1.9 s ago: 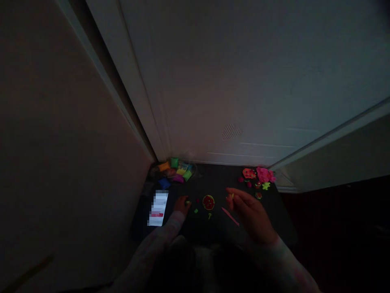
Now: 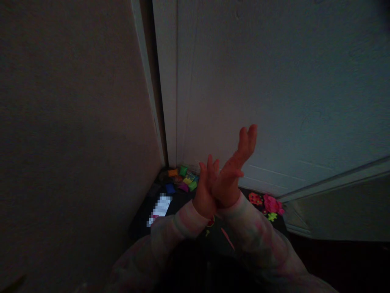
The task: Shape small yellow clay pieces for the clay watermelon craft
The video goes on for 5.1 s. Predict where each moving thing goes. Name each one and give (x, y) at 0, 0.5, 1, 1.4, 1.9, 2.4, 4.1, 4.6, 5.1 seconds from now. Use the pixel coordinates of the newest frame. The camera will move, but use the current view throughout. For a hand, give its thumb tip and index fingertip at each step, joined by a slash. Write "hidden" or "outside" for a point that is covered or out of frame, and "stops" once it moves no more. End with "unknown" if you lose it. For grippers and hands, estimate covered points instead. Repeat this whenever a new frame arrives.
small yellow clay piece: hidden hidden hidden hidden (216, 198) (216, 193) (209, 205) (208, 202) (227, 200)
left hand: (200, 164)/(210, 155) (205, 168)/(212, 157) (207, 169)/(215, 160) (204, 168)/(216, 161) (201, 165)/(217, 158) (201, 166)/(226, 159) (183, 171)/(212, 149) (174, 176)/(207, 148) (202, 180)/(215, 168)
right hand: (229, 171)/(241, 135) (255, 176)/(255, 141) (213, 163)/(210, 145) (263, 187)/(267, 147) (255, 192)/(257, 158) (230, 196)/(225, 190) (210, 201)/(215, 175) (218, 208)/(220, 190) (224, 202)/(222, 203)

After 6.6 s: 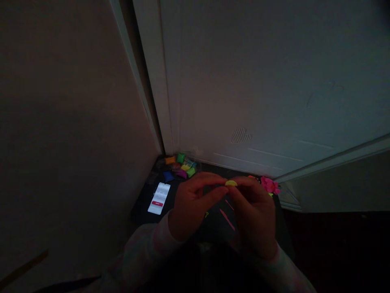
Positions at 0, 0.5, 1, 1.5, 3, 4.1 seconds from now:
small yellow clay piece: (231, 183) (229, 184) (229, 183) (228, 183) (221, 182) (218, 177)
left hand: (226, 189)/(229, 185) (225, 190)/(228, 186) (223, 186)/(226, 187) (222, 187)/(224, 179) (219, 187)/(220, 181) (214, 181)/(209, 173)
right hand: (226, 189)/(229, 184) (227, 188)/(226, 188) (234, 189)/(231, 184) (230, 189)/(225, 187) (222, 188)/(220, 189) (223, 183)/(217, 181)

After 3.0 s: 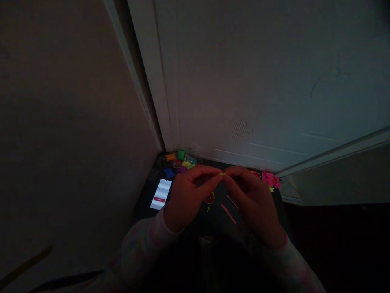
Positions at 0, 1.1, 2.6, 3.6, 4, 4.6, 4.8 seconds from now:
left hand: (221, 179)/(222, 172) (215, 172)/(210, 165) (218, 177)/(216, 168) (220, 177)/(221, 173) (217, 172)/(222, 173) (220, 175)/(226, 174) (219, 174)/(222, 175)
right hand: (224, 179)/(221, 180) (225, 174)/(219, 172) (223, 176)/(221, 174) (225, 175)/(223, 176) (227, 172)/(225, 173) (227, 172)/(225, 173) (232, 174)/(228, 168)

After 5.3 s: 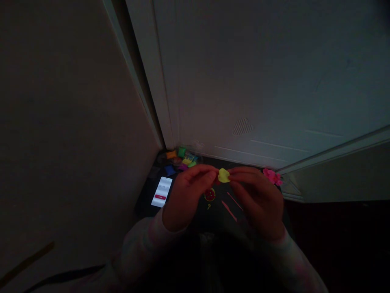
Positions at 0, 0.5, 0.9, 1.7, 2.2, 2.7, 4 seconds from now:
small yellow clay piece: (224, 176) (224, 178) (224, 181) (223, 182) (223, 183) (222, 176) (218, 170)
left hand: (213, 175)/(217, 171) (219, 188)/(227, 179) (220, 188)/(227, 185) (219, 186)/(220, 176) (220, 186)/(223, 181) (218, 180)/(219, 178) (214, 174)/(216, 171)
right hand: (231, 185)/(226, 180) (230, 188)/(227, 180) (228, 191)/(227, 186) (227, 188)/(228, 184) (226, 184)/(224, 184) (223, 180)/(221, 180) (220, 178)/(218, 173)

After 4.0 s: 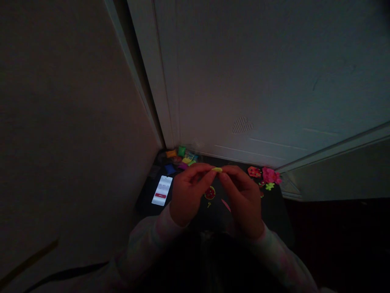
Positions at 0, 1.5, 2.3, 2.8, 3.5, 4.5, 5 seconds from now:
small yellow clay piece: (218, 169) (226, 196) (217, 170) (217, 169) (215, 166) (221, 175) (219, 175)
right hand: (220, 176)/(218, 172) (230, 198)/(229, 197) (219, 174)/(218, 177) (217, 173)/(216, 174) (216, 170)/(217, 171) (224, 179)/(221, 177) (222, 176)/(221, 178)

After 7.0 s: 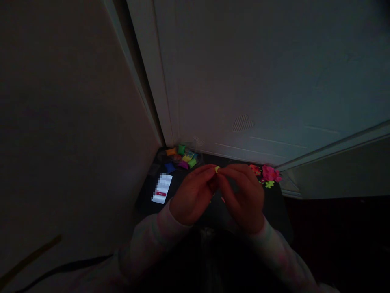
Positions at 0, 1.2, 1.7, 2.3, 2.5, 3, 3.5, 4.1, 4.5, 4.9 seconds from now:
left hand: (215, 169)/(215, 168) (216, 172)/(217, 168) (216, 176)/(219, 172) (215, 176)/(219, 172) (215, 176)/(220, 173) (215, 176)/(219, 173) (214, 175)/(217, 177) (214, 178)/(216, 173) (213, 178)/(217, 174) (213, 175)/(216, 175)

